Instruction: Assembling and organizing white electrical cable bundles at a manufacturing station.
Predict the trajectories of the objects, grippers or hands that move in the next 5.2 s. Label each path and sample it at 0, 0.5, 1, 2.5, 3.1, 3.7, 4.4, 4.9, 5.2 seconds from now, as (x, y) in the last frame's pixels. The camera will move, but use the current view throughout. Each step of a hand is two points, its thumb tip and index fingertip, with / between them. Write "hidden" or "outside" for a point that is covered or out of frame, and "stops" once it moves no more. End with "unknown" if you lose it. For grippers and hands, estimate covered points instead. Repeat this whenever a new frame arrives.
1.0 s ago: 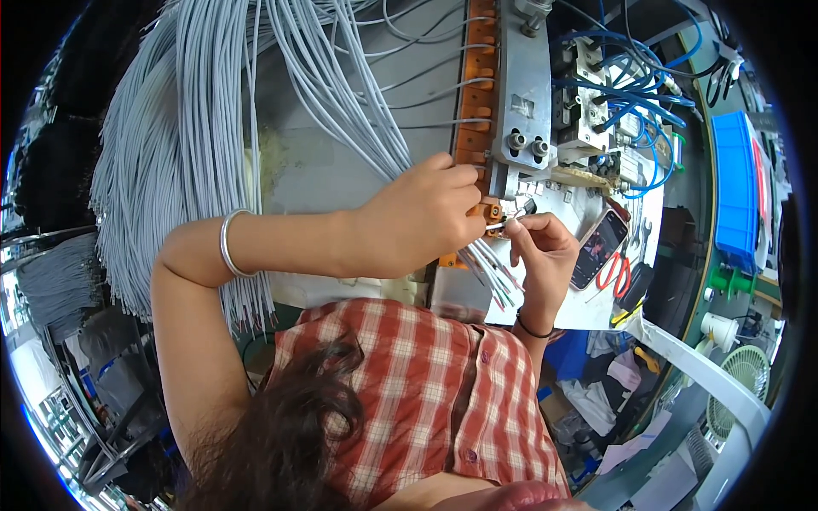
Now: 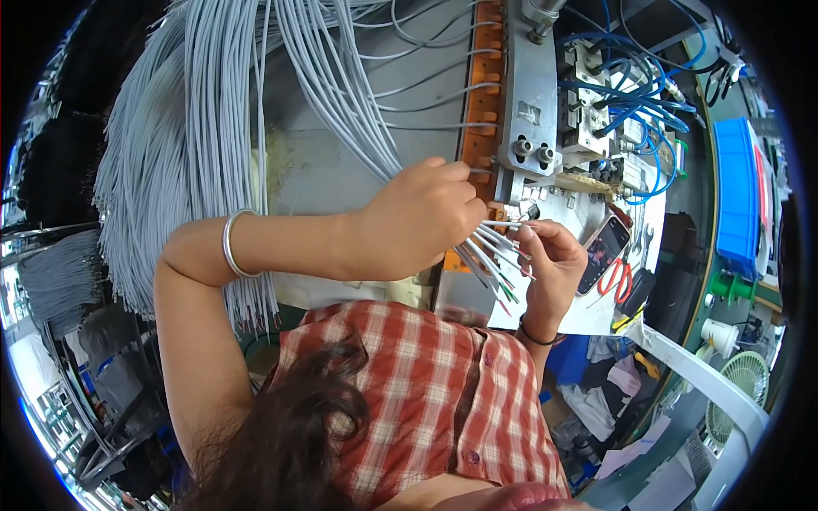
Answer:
handful of grey-white cables: (357, 125) (359, 129) (359, 127) (364, 129) (354, 125) (372, 130) (349, 128) (349, 130) (340, 103)
left hand: (440, 228)/(457, 225) (447, 227)/(461, 227) (435, 229)/(453, 224) (442, 225)/(461, 219) (447, 233)/(459, 225) (451, 240)/(463, 235) (438, 231)/(451, 226) (440, 227)/(448, 225) (416, 204)/(420, 202)
right hand: (520, 232)/(522, 228) (526, 231)/(523, 231) (513, 227)/(511, 228) (515, 230)/(512, 228) (527, 228)/(525, 228) (523, 235)/(527, 234) (516, 224)/(511, 238) (514, 229)/(514, 232) (555, 405)/(544, 405)

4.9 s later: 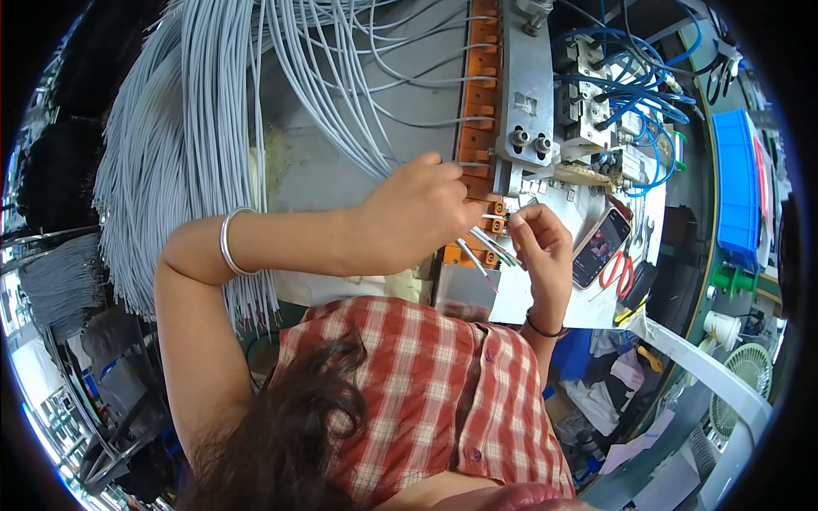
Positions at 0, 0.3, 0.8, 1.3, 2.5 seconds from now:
handful of grey-white cables: (345, 125) (335, 99) (350, 107) (353, 105) (351, 118)
left hand: (439, 220)/(447, 218) (414, 198)/(418, 195) (440, 213)/(446, 208) (437, 209)/(450, 202) (438, 223)/(463, 214)
right hand: (513, 221)/(513, 224) (557, 395)/(545, 394) (524, 214)/(523, 205) (519, 222)/(515, 217) (519, 218)/(519, 211)

